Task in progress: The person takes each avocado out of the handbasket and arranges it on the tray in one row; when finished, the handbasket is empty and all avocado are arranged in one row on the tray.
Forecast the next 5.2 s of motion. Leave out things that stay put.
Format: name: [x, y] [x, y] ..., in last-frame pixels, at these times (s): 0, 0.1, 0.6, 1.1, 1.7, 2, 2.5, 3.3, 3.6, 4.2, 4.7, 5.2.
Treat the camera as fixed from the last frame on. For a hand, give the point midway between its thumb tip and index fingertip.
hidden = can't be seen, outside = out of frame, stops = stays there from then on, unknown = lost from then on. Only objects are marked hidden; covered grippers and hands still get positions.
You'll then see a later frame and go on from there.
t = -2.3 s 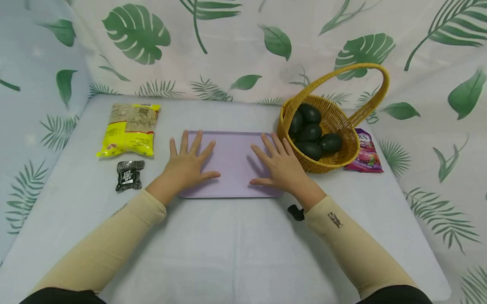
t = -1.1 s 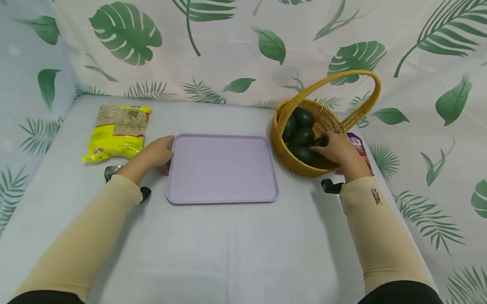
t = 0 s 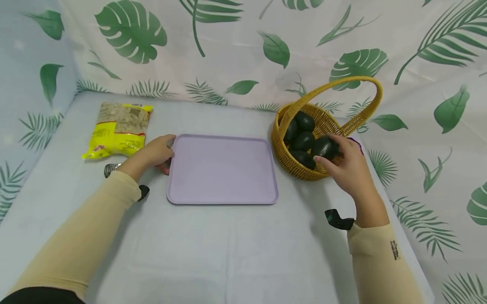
dark green avocado: [325, 148] [318, 152] [227, 177] [183, 183] [177, 185] stops
right hand: [328, 146] [321, 150] [232, 179] [186, 186] [181, 186] [182, 185] [240, 164] [310, 136] [305, 137] [304, 136] [315, 133] [314, 140]

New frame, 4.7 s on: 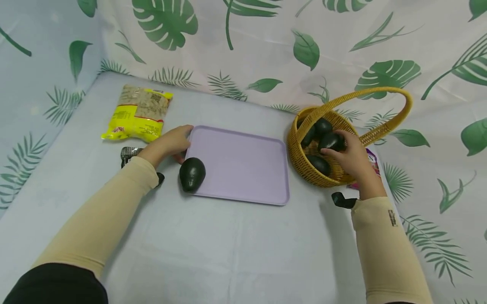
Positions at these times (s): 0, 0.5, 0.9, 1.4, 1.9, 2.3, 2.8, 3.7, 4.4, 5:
dark green avocado: [331, 143] [331, 147] [261, 168] [219, 180] stops
right hand: [336, 139] [337, 147] [270, 169] [227, 182] [225, 181] [230, 178] [278, 162] [320, 131] [309, 136] [308, 134]

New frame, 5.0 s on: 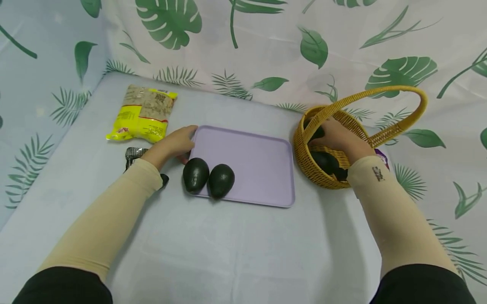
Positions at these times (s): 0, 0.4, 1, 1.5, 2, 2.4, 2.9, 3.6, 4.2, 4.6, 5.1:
dark green avocado: [316, 131] [325, 131] [336, 140] [290, 166] [249, 183] stops
right hand: [315, 134] [326, 127] [341, 139] [297, 168] [256, 185] [252, 185] [254, 185] [307, 163] [347, 129] [339, 127] [333, 130]

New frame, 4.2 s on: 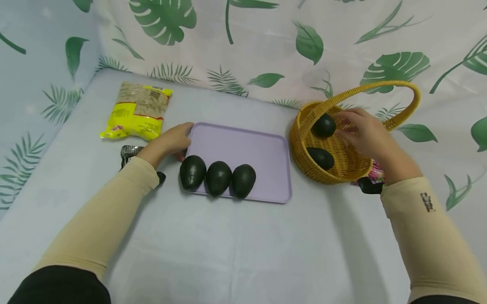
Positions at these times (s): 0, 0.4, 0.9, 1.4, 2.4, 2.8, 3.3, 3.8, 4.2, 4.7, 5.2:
dark green avocado: [323, 126] [323, 126] [324, 128] [325, 129] [335, 124] [337, 131] [330, 144] [292, 167] [270, 183] [267, 183] [266, 184]
right hand: [342, 125] [335, 123] [329, 126] [327, 126] [339, 122] [342, 130] [337, 146] [301, 171] [278, 185] [275, 185] [283, 181]

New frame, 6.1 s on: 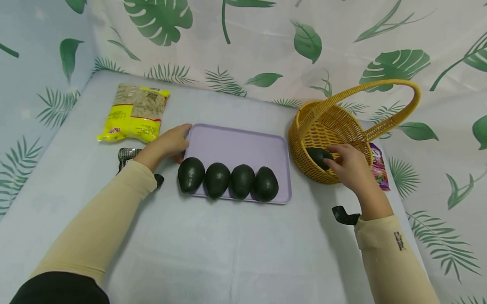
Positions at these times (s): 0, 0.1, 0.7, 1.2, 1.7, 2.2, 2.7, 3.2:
dark green avocado: [320, 158] [320, 158] [322, 153] [322, 152] [330, 149] [324, 156] [293, 184] [290, 185]
right hand: [333, 154] [332, 155] [325, 151] [325, 150] [334, 148] [330, 161] [300, 189] [296, 190]

